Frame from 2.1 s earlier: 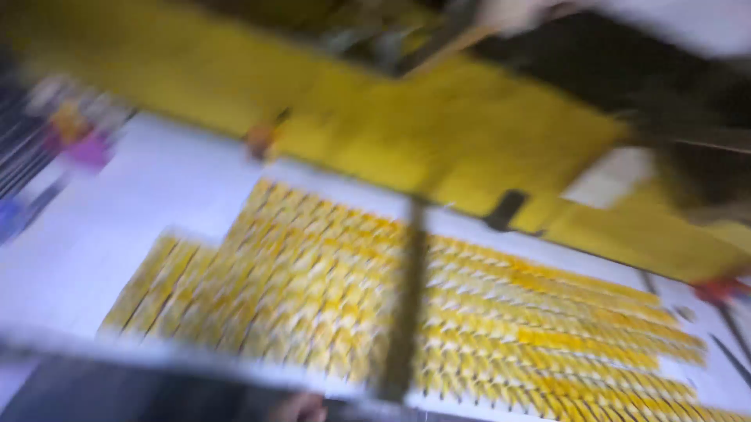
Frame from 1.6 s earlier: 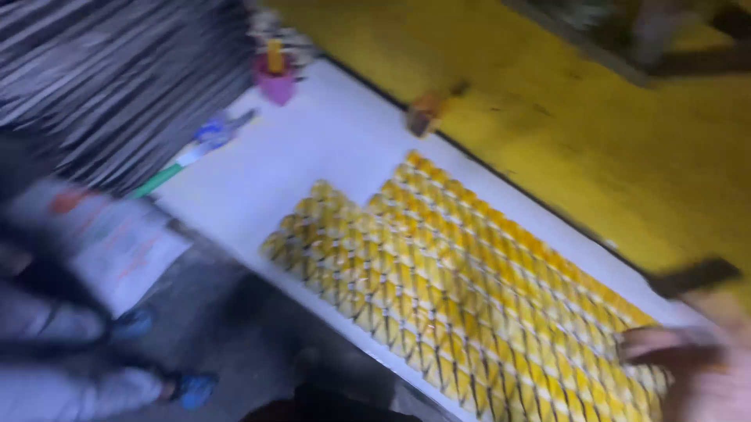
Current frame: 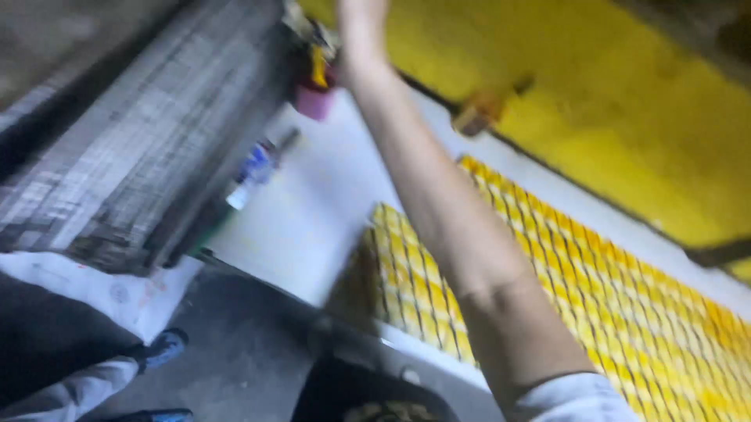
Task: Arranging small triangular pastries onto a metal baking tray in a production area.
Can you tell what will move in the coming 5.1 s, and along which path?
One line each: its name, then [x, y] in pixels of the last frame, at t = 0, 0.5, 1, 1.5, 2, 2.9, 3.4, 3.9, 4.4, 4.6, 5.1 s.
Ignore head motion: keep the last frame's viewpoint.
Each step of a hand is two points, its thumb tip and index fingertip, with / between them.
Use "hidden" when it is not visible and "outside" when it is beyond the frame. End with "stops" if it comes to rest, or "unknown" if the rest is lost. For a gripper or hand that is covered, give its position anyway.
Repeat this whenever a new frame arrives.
metal baking tray: hidden [389, 205] [539, 330] [550, 325] stops
bunch of yellow triangular pastries: [397, 225] [397, 225] [397, 225] [397, 225] [403, 222] [519, 264] [544, 237] [564, 246] [581, 267] [586, 269] [566, 250]
right hand: outside [535, 304]/[527, 285] [623, 390]/[607, 383] [570, 332]/[566, 330] [423, 245]/[426, 235] [527, 265]/[527, 253] [561, 248]/[560, 241] [570, 256]/[576, 241] [606, 276]/[612, 256] [613, 279]/[620, 257] [619, 282]/[618, 276]

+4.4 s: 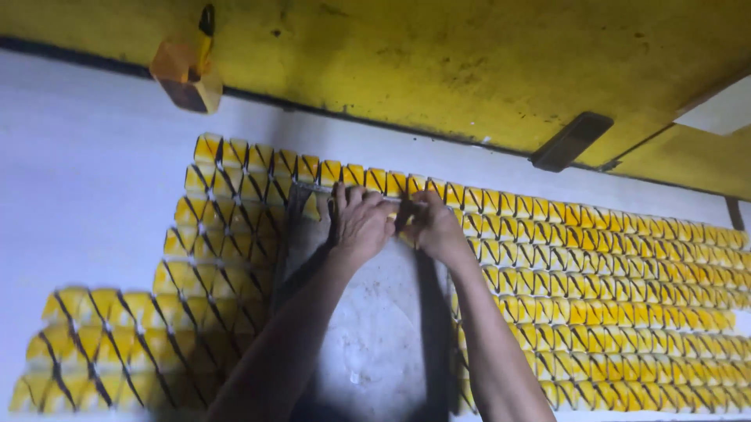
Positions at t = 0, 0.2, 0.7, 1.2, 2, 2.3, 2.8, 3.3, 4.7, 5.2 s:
bunch of yellow triangular pastries: [390, 216] [397, 214] [371, 199] [371, 208] stops
bunch of yellow triangular pastries: [233, 154] [233, 154] [233, 154] [237, 138] [217, 137] [305, 238] [334, 239] [372, 247] [363, 242] [363, 242]
bunch of yellow triangular pastries: [96, 306] [96, 306] [96, 306] [96, 306] [96, 306] [96, 306] [96, 306] [96, 306] [96, 306] [80, 286]
left hand: [393, 218]/[393, 208] [406, 220]/[411, 206] [411, 221]/[419, 193] [260, 148]/[265, 131] [191, 131]/[199, 106] [277, 235]/[280, 201] [325, 239]/[327, 230] [354, 240]/[356, 228] [105, 344]/[96, 325] [119, 304]/[117, 283]
right hand: [403, 222]/[411, 193] [416, 222]/[422, 191] [435, 220]/[433, 212] [270, 164]/[270, 152] [205, 143]/[215, 116] [292, 237]/[299, 223] [325, 249]/[332, 234] [368, 259]/[369, 241] [370, 293]/[365, 284] [130, 326]/[124, 300]

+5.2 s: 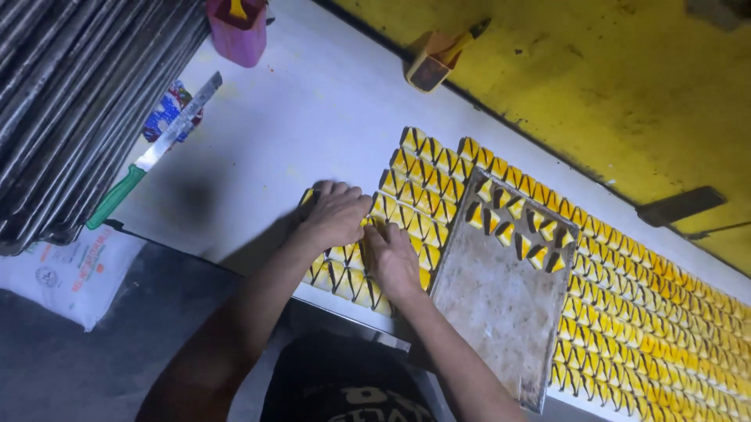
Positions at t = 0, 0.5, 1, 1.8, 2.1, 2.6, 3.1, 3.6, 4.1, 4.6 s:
bunch of yellow triangular pastries: [334, 207] [326, 201] [405, 242] [494, 261] [503, 265] [515, 273] [500, 265] stops
bunch of yellow triangular pastries: [313, 234] [313, 234] [313, 234] [313, 234] [313, 234] [313, 234] [313, 234] [326, 244] [330, 238] [330, 233]
left hand: [361, 229]/[362, 213] [310, 205]/[317, 195] [400, 247]/[405, 219] [493, 255]/[491, 256] [504, 265]/[506, 255] [528, 277]/[531, 270] [553, 287]/[563, 270] [344, 242]/[346, 234] [322, 238]/[332, 210] [321, 237]/[325, 211]
right hand: [366, 248]/[364, 227] [329, 221]/[337, 198] [405, 247]/[412, 233] [507, 270]/[506, 259] [524, 278]/[524, 265] [547, 290]/[559, 268] [561, 293]/[563, 284] [399, 285]/[391, 272] [337, 249]/[336, 229] [331, 248]/[344, 218]

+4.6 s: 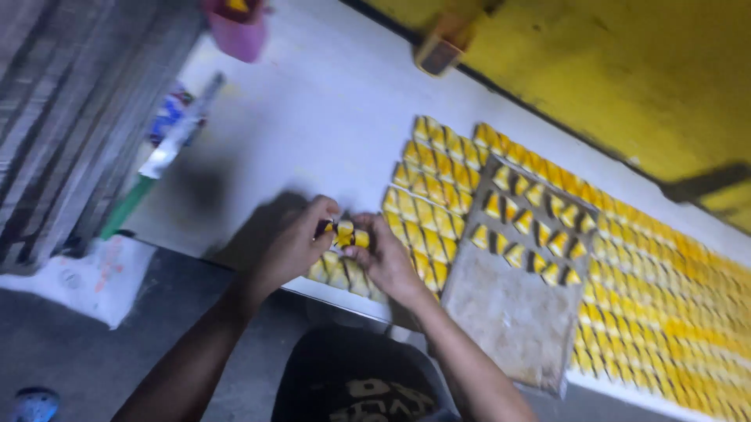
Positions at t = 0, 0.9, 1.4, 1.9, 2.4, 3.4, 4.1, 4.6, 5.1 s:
bunch of yellow triangular pastries: [344, 236] [500, 276] [519, 293] [532, 293] [518, 285] stops
bunch of yellow triangular pastries: [332, 272] [332, 272] [332, 272] [332, 272] [332, 272] [330, 260] [320, 256] [484, 326] [479, 310]
left hand: [335, 240]/[337, 213] [498, 283]/[506, 278] [525, 291]/[536, 276] [545, 301]/[552, 288] [565, 308]/[572, 298] [346, 284]/[360, 268] [308, 264]/[306, 242] [457, 328]/[459, 305] [490, 309]/[498, 302]
right hand: [346, 251]/[358, 219] [521, 293]/[518, 279] [543, 316]/[553, 280] [566, 311]/[581, 282] [577, 308]/[573, 301] [364, 296]/[360, 280] [327, 277]/[335, 251] [492, 340]/[492, 329] [499, 334]/[501, 316]

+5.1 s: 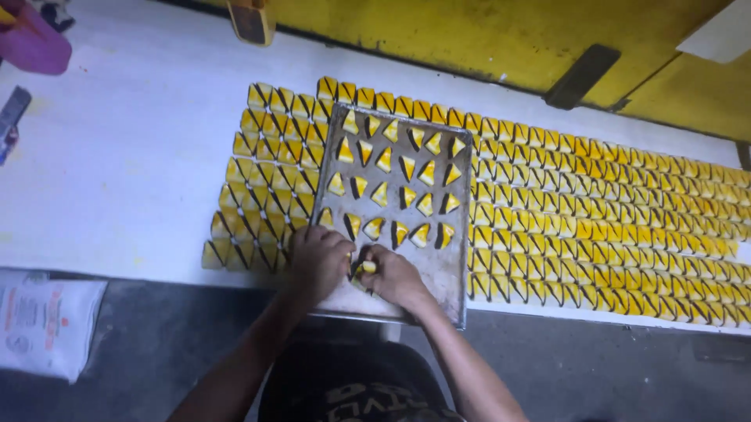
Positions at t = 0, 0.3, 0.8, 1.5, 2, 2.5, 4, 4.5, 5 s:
bunch of yellow triangular pastries: [363, 268] [379, 256] [391, 272] [388, 266] [382, 263] stops
bunch of yellow triangular pastries: [282, 101] [282, 101] [282, 101] [282, 101] [282, 101] [282, 101] [307, 170] [358, 314] [360, 300]
left hand: [347, 260]/[355, 251] [370, 269]/[374, 250] [397, 269]/[404, 259] [426, 276]/[426, 261] [364, 246]/[370, 235] [276, 143]/[278, 126] [295, 175]/[293, 141] [321, 304]/[319, 281] [338, 297]/[345, 285]
right hand: [357, 281]/[365, 265] [376, 271]/[379, 252] [396, 281]/[401, 244] [452, 274]/[455, 262] [488, 261]/[483, 254] [327, 150]/[326, 146] [298, 176]/[301, 161] [361, 322]/[365, 310] [347, 310]/[354, 297]

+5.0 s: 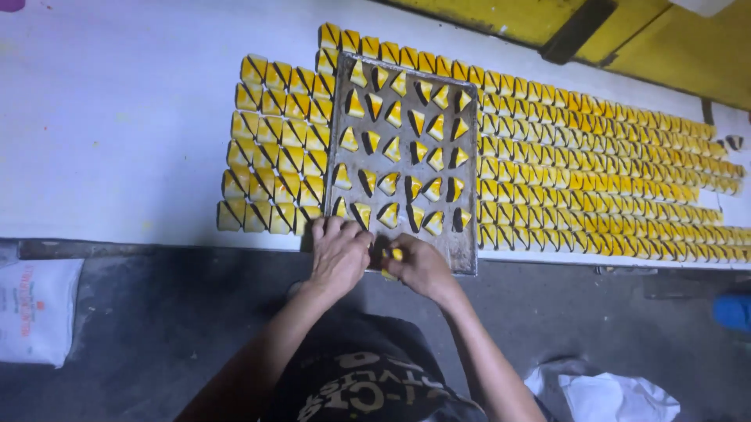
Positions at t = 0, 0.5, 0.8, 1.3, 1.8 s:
bunch of yellow triangular pastries: [387, 257] [406, 252] [422, 257] [424, 255] [406, 255]
left hand: [365, 255]/[370, 243] [390, 257]/[393, 239] [423, 259]/[426, 249] [446, 260]/[445, 248] [407, 190]/[407, 177]
right hand: [380, 265]/[384, 253] [410, 266]/[411, 246] [432, 273]/[431, 238] [469, 260]/[472, 236] [476, 249]/[470, 244]

